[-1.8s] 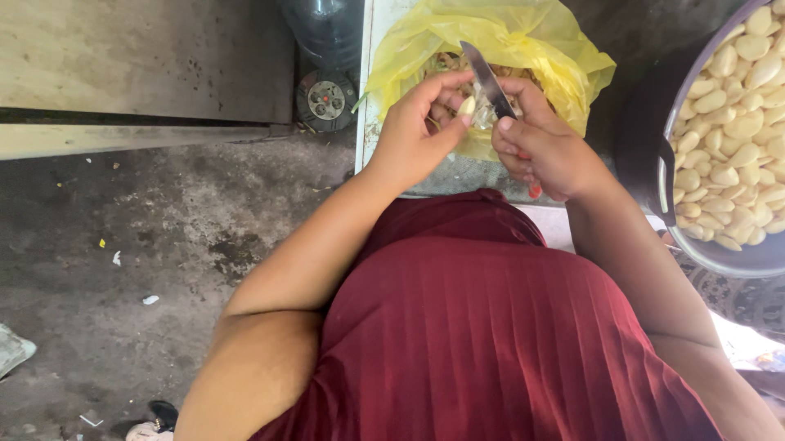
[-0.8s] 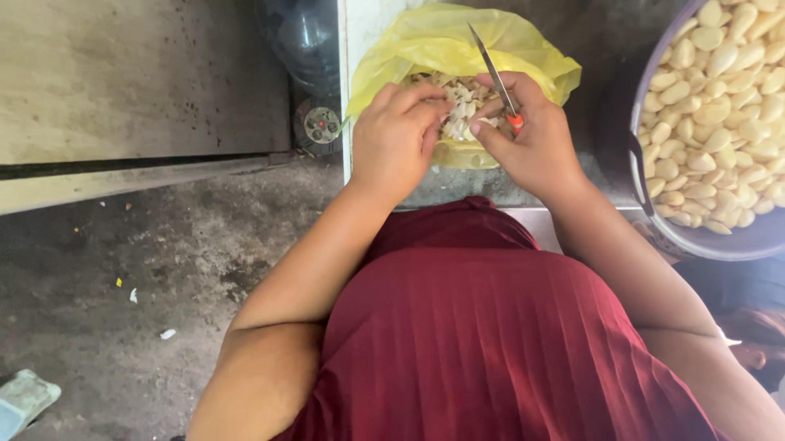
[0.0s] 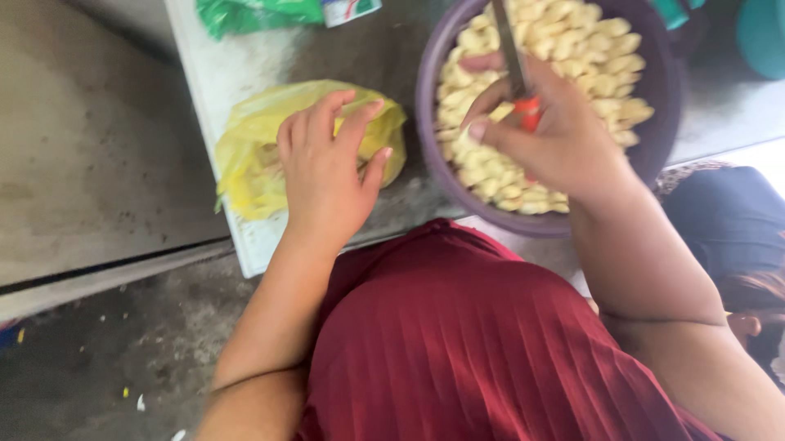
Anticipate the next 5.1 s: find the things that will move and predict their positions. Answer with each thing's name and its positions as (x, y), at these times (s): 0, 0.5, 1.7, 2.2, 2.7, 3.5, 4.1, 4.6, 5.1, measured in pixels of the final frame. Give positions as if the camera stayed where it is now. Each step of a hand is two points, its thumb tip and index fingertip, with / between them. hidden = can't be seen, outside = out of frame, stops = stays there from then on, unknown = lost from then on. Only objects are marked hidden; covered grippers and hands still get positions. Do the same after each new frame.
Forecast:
paring knife with red handle: (521, 88) hidden hidden (407, 99) (424, 139) (413, 134) (448, 161) (570, 99) (576, 104)
yellow plastic bag of garlic peels: (300, 147) (300, 147) (320, 124) (308, 154) (310, 169) (351, 170) (363, 180) stops
teal bowl of peeled garlic: hidden outside hidden (339, 50) (371, 88) (420, 108) stops
left hand: (383, 154)/(377, 108) (515, 72)/(526, 23) (258, 143)/(240, 121) (244, 175)/(229, 157) (266, 176)/(247, 158) (326, 177)/(331, 142) (351, 145)/(358, 113) unknown
right hand: (483, 130)/(482, 70) outside unknown

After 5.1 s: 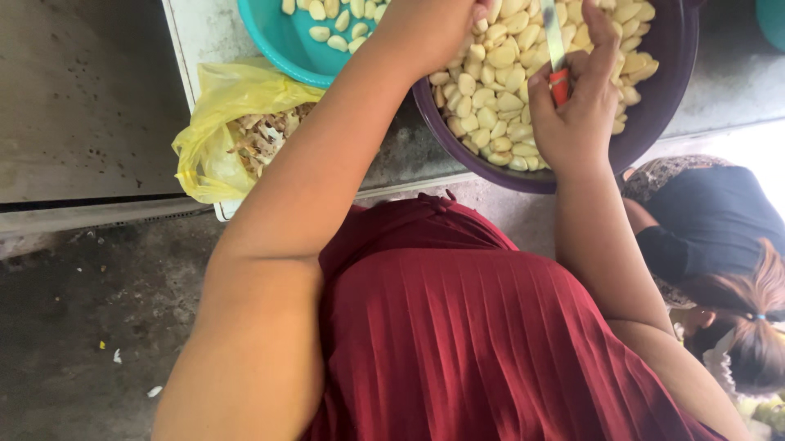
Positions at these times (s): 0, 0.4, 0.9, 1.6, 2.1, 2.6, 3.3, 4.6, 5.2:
paring knife with red handle: (557, 59) (543, 62) (520, 6) (349, 98) (341, 126) (317, 136) (273, 124) (256, 88) (221, 106)
garlic clove: hidden hidden hidden (340, 124) (324, 125) (307, 112) (272, 103) (224, 75) (190, 113)
right hand: (550, 84)/(599, 22) (539, 76)/(555, 17) (512, 34)/(531, 21) (355, 129)/(354, 32) (337, 153)/(325, 73) (331, 147)/(292, 104) (290, 136)/(260, 100) (267, 96)/(241, 75) (228, 103)/(205, 109)

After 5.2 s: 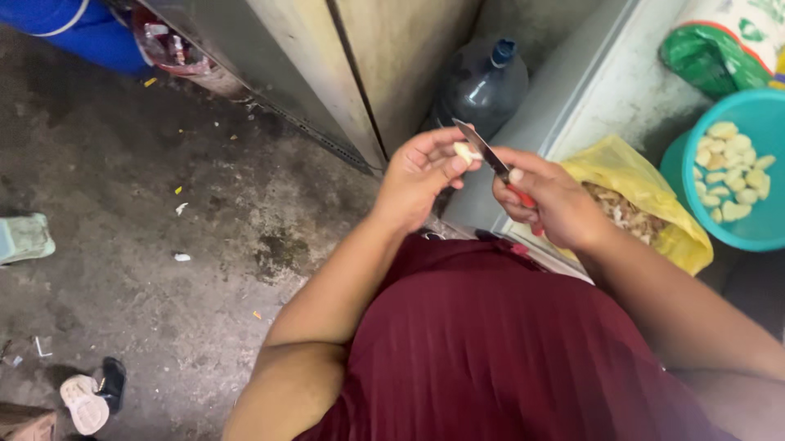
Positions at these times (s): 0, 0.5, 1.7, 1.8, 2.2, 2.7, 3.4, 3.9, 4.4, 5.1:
paring knife with red handle: (500, 169) (605, 183) (632, 170) (620, 179) (597, 218) (628, 219) (624, 220) (629, 226) (635, 213) (643, 225)
garlic clove: (464, 151) (550, 176) (557, 191) (566, 196) (566, 188) (581, 182) (585, 194) (579, 192) (589, 192) (596, 195)
left hand: (464, 160)/(470, 130) (546, 184)/(552, 135) (551, 199)/(552, 175) (554, 200)/(555, 175) (560, 197)/(564, 173) (586, 204)/(576, 181) (586, 205)/(571, 188) (577, 202)/(562, 188) (586, 201)/(579, 182) (589, 203)/(591, 188)
right hand: (515, 176)/(479, 157) (623, 186)/(576, 162) (599, 198)/(592, 166) (588, 210)/(581, 178) (607, 228)/(595, 185) (637, 234)/(620, 197) (637, 235)/(608, 191) (640, 237)/(612, 197) (658, 227)/(613, 195) (661, 240)/(633, 204)

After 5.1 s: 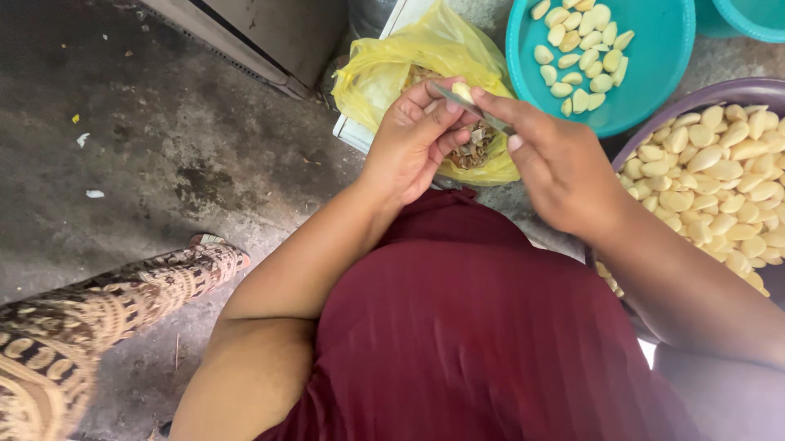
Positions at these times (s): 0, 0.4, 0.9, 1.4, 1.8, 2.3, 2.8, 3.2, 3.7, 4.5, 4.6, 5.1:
paring knife with red handle: (493, 120) (502, 124) (496, 127) (511, 115) (481, 115) (482, 115) (486, 120) (488, 113) (649, 217) (683, 258) (684, 257) (684, 230)
garlic clove: (462, 92) (466, 97) (470, 95) (467, 95) (462, 95) (460, 95) (446, 96) (423, 84) hidden hidden hidden hidden
garlic clove: hidden hidden hidden hidden hidden hidden hidden hidden hidden (598, 125) (614, 130) (636, 206)
left hand: (453, 101)/(459, 84) (456, 103)/(458, 96) (467, 112)/(469, 88) (456, 101)/(468, 74) (452, 101)/(458, 80) (450, 102)/(458, 82) (439, 91)/(452, 82) (421, 82)/(434, 65) (558, 52)/outside (594, 126)/(608, 111) (601, 136)/(614, 122) (601, 199)/(630, 206)
right hand: (513, 137)/(481, 93) (525, 140)/(491, 101) (511, 149)/(491, 99) (519, 131)/(503, 87) (488, 135)/(476, 89) (481, 136)/(477, 88) (493, 134)/(482, 88) (494, 132)/(507, 90) (657, 230)/(670, 187) (672, 271)/(698, 225) (674, 271)/(698, 224) (668, 246)/(695, 193)

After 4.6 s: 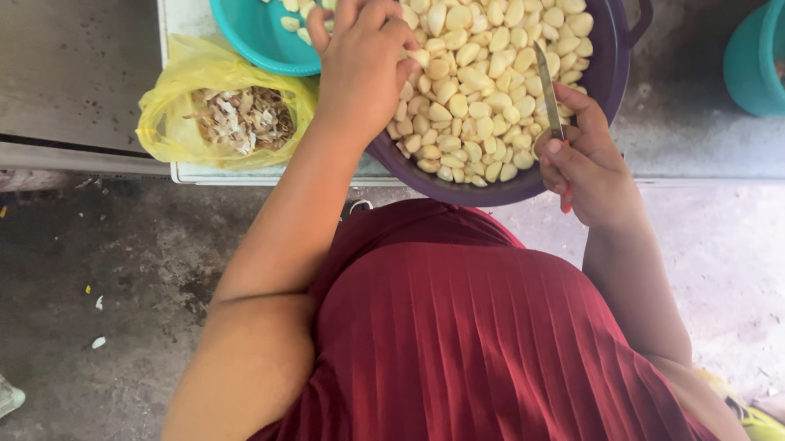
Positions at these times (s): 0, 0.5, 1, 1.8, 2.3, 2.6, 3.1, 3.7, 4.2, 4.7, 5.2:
paring knife with red handle: (556, 127) (526, 106) (545, 107) (529, 78) (518, 74) (551, 58) (511, 58) (538, 68) (480, 111) (398, 119) (375, 120)
garlic clove: (418, 56) (437, 114) hidden hidden hidden hidden hidden hidden hidden hidden hidden
garlic clove: hidden hidden hidden hidden hidden hidden (466, 75) (463, 84) (458, 77) (368, 94) (341, 117)
left hand: (415, 67)/(410, 50) (412, 124)/(424, 117) unknown
right hand: (550, 146)/(553, 90) (520, 128)/(518, 67) (536, 129)/(542, 70) (491, 108)/(517, 33) (474, 98)/(514, 23) (510, 75)/(541, 24) (475, 85)/(507, 4) (480, 95)/(535, 14) (486, 123)/(485, 65) (410, 131)/(381, 87) (383, 125)/(356, 108)

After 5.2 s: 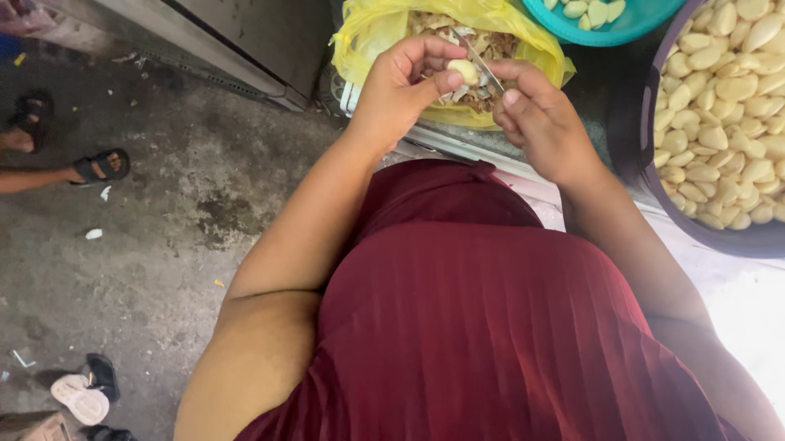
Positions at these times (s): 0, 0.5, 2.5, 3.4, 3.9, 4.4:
paring knife with red handle: (498, 86) (506, 76) outside outside (749, 172) (673, 179)
garlic clove: hidden hidden (751, 48) (769, 139) (732, 113) (634, 128)
left hand: (460, 80)/(462, 56) (457, 78)/(454, 57) (734, 60)/(751, 37) (751, 151)/outside (712, 133)/(735, 81) (620, 144)/(622, 120)
right hand: (506, 94)/(482, 66) (515, 87)/(498, 61) outside (737, 166)/outside (751, 193)/outside (673, 191)/(690, 140)

